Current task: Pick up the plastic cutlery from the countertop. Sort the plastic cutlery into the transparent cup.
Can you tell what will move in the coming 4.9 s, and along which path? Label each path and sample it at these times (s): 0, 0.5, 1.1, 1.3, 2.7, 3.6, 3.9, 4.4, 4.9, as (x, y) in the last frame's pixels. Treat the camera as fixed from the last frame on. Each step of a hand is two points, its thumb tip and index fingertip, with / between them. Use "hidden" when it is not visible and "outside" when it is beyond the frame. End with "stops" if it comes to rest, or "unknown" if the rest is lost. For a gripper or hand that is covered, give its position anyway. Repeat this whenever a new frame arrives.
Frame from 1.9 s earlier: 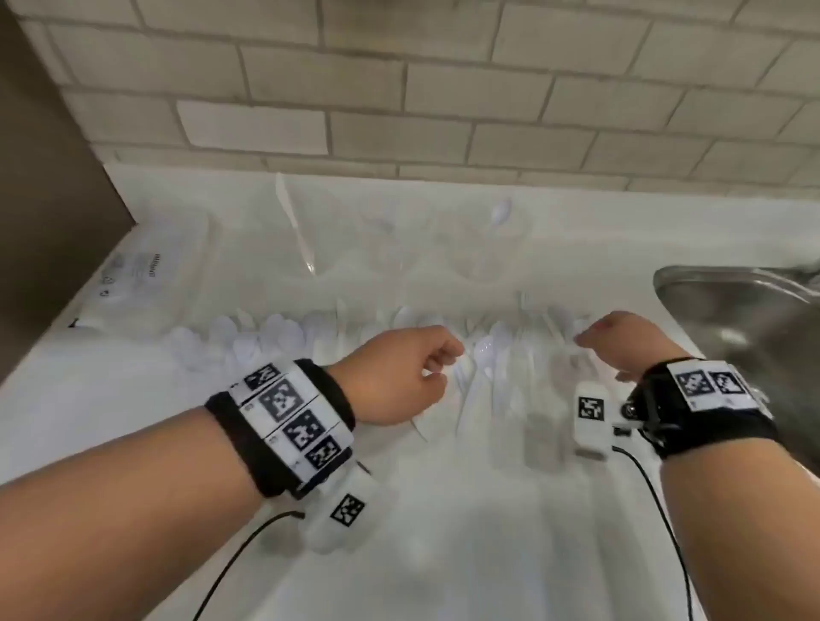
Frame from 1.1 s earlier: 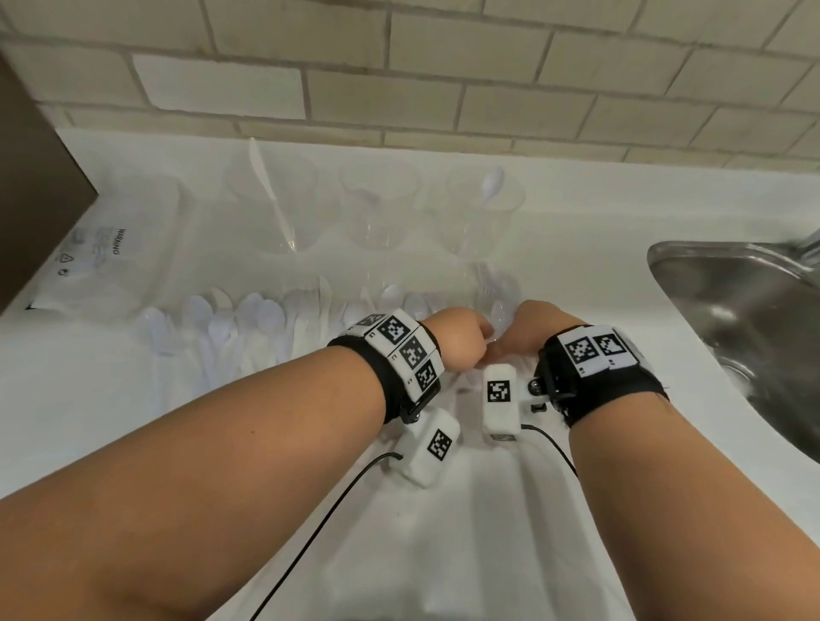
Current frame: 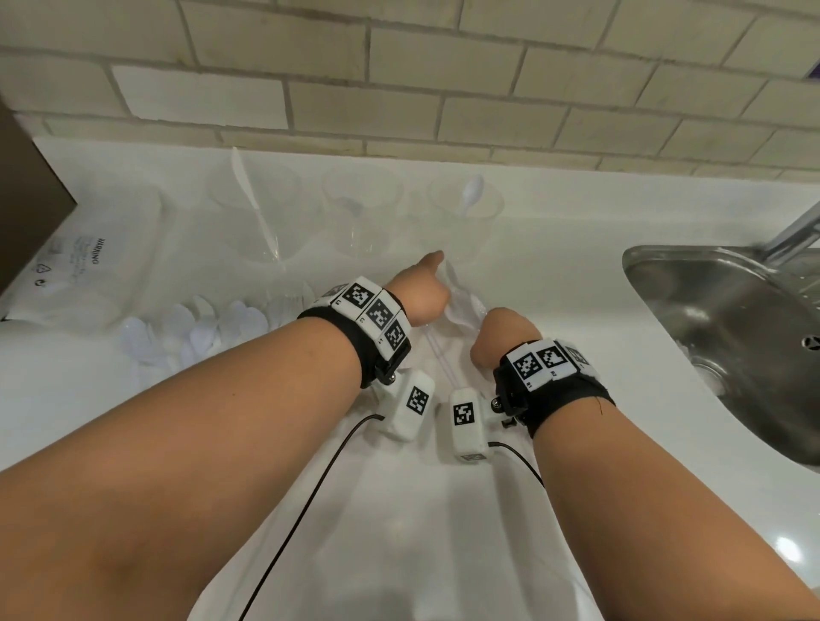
bunch of white plastic cutlery: (464, 307) (471, 314) (464, 296) (453, 288) (468, 177) (402, 209) (351, 257) (361, 234) (332, 186)
left hand: (439, 289)/(441, 247) (437, 264)/(435, 250) (400, 205)/(393, 193) (369, 209)/(388, 208) (395, 317)/(406, 302) (343, 186)/(332, 110) (362, 142)/(388, 155) (273, 129)/(310, 128) (258, 229)/(327, 236)
right hand: (487, 349)/(487, 348) (491, 339)/(486, 337) (476, 336)/(472, 326) (466, 329)/(463, 319) (407, 209)/(418, 198) (354, 236)/(360, 236) (311, 289)/(318, 276) (315, 250)/(325, 245) (274, 219)/(282, 200)

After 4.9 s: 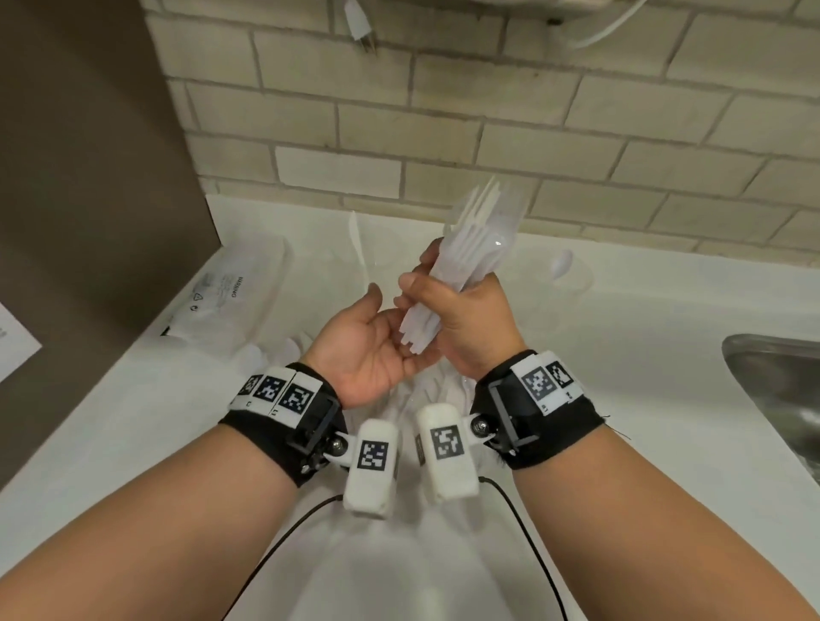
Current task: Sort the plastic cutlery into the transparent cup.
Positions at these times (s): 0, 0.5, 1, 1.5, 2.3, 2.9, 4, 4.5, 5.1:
bunch of white plastic cutlery: (456, 262) (413, 316) (356, 301) (368, 311) (365, 321) (329, 335) (323, 304) (389, 300) (386, 294)
bunch of white plastic knives: hidden hidden hidden hidden (391, 253) (471, 153) (361, 244) stops
bunch of white plastic forks: hidden hidden hidden hidden hidden hidden hidden (422, 235) (432, 251)
left hand: (376, 286)/(432, 298) (440, 356)/(461, 329) (389, 298)/(383, 310) (411, 327)/(407, 324) (409, 336)/(397, 334) (362, 337)/(350, 359) (344, 304)/(349, 310) (419, 302)/(421, 305) (405, 282)/(422, 284)
right hand: (401, 284)/(414, 271) (373, 386)/(385, 369) (402, 256)/(419, 244) (363, 274)/(376, 272) (372, 256)/(374, 265) (468, 148)/(461, 153) (356, 206)/(370, 230) (417, 221)/(429, 235) (417, 249)/(419, 277)

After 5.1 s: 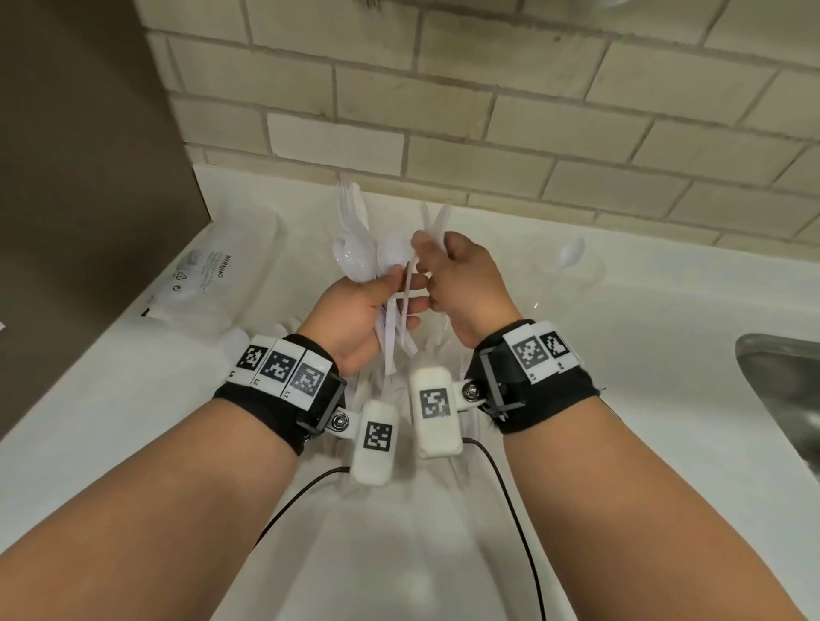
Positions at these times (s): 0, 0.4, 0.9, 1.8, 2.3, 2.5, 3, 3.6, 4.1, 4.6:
bunch of white plastic cutlery: (381, 282) (380, 300) (380, 316) (378, 316) (383, 286) (387, 294) (378, 301) (363, 285) (394, 291) (457, 302)
bunch of white plastic forks: (433, 236) (456, 209) (495, 170) (488, 198) (439, 247) (444, 242) (511, 153) (471, 205) hidden hidden
left hand: (402, 269)/(421, 272) (413, 303)/(425, 309) (409, 321)/(414, 337) (408, 316)/(426, 324) (396, 313)/(371, 266) (409, 310)/(396, 301) (402, 289)/(405, 311) (383, 274)/(382, 297) (420, 281)/(421, 305) (480, 319)/(464, 329)
right hand: (416, 233)/(418, 263) (412, 210)/(424, 209) (498, 145)/(493, 147) (486, 167)/(469, 177) (383, 289)/(405, 281) (400, 285)/(412, 276) (481, 166)/(479, 158) (440, 199)/(461, 188) (430, 201)/(435, 202) (467, 253)/(455, 249)

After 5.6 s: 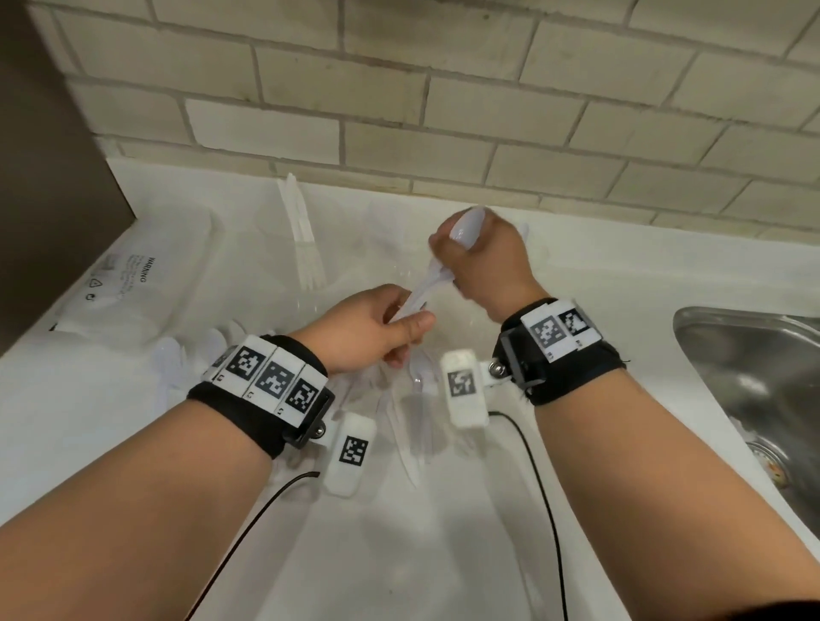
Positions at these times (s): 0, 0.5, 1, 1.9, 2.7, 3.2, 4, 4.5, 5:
bunch of white plastic cutlery: (438, 269) (510, 207) (502, 223) (487, 255) stops
bunch of white plastic cutlery: (410, 397) (410, 397) (410, 397) (382, 389) (363, 358) (382, 313) (338, 281) (296, 327) (265, 306)
left hand: (433, 313)/(423, 310) (332, 346)/(335, 328) (318, 370)/(333, 354) (356, 379)/(364, 372) (326, 351)/(333, 317) (323, 309)/(329, 297) (321, 292)/(365, 292) (380, 327)/(384, 311) (335, 289)/(330, 285)
right hand: (433, 235)/(441, 242) (514, 166)/(522, 161) (493, 217)/(507, 194) (360, 416)/(408, 391) (396, 379)/(396, 374) (390, 344)/(392, 327) (323, 310)/(330, 288) (310, 374)/(299, 364) (324, 254)/(332, 260)

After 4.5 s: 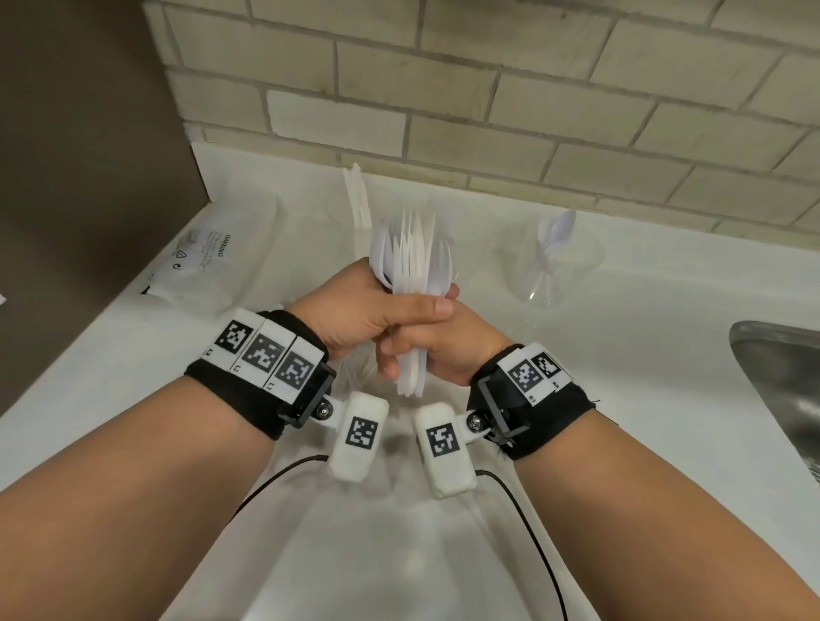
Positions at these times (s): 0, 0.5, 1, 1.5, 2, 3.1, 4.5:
bunch of white plastic cutlery: (411, 288) (367, 274) (386, 295) (389, 306) (387, 299) (352, 304) (357, 281)
bunch of white plastic knives: hidden hidden hidden hidden (410, 267) (484, 140) (345, 197)
left hand: (452, 307)/(452, 294) (405, 271)/(399, 267) (423, 309)/(421, 293) (439, 319)/(429, 307) (426, 315)/(419, 313) (390, 300)/(376, 316) (393, 296)/(389, 290)
right hand: (381, 347)/(372, 337) (401, 236)/(408, 242) (382, 228)/(403, 263) (404, 242)/(414, 262) (411, 222)/(430, 250) (507, 115)/(507, 116) (364, 241)/(369, 260)

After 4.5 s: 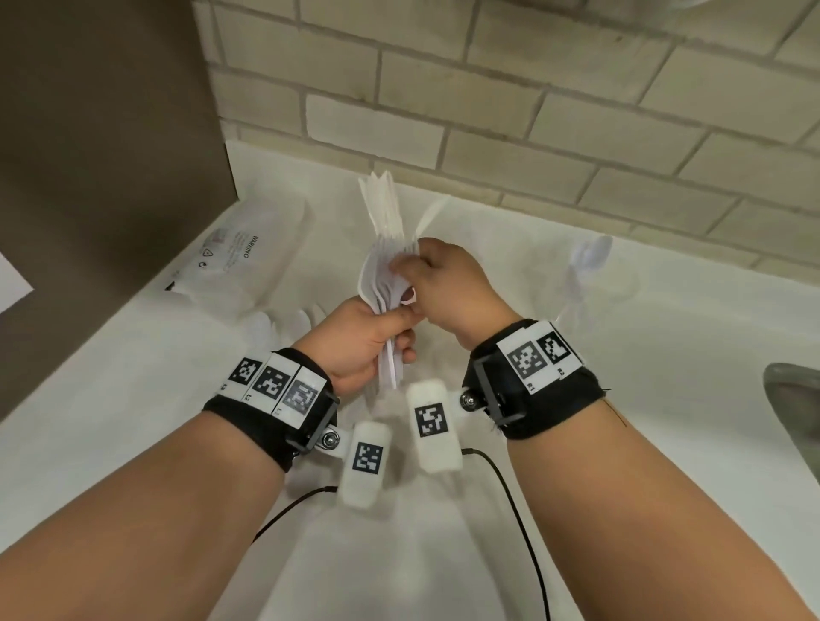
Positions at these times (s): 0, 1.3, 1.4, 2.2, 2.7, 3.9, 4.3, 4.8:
bunch of white plastic cutlery: (387, 297) (394, 298) (396, 299) (398, 304) (398, 302) (410, 307) (397, 302) (405, 280)
bunch of white plastic forks: hidden (459, 251) (471, 242) (477, 204) (451, 235) (480, 264) (520, 239) (519, 201)
left hand: (423, 315)/(420, 310) (415, 292)/(435, 307) (414, 296)/(435, 308) (420, 307)/(443, 316) (429, 300)/(412, 333) (439, 290)/(442, 318) (406, 287)/(416, 317) (421, 292)/(429, 301)
right hand: (397, 257)/(399, 275) (483, 204)/(472, 205) (503, 191)/(495, 195) (461, 192)/(470, 186) (406, 253)/(427, 208) (457, 240)/(443, 253) (498, 216)/(504, 212) (488, 191)/(511, 184)

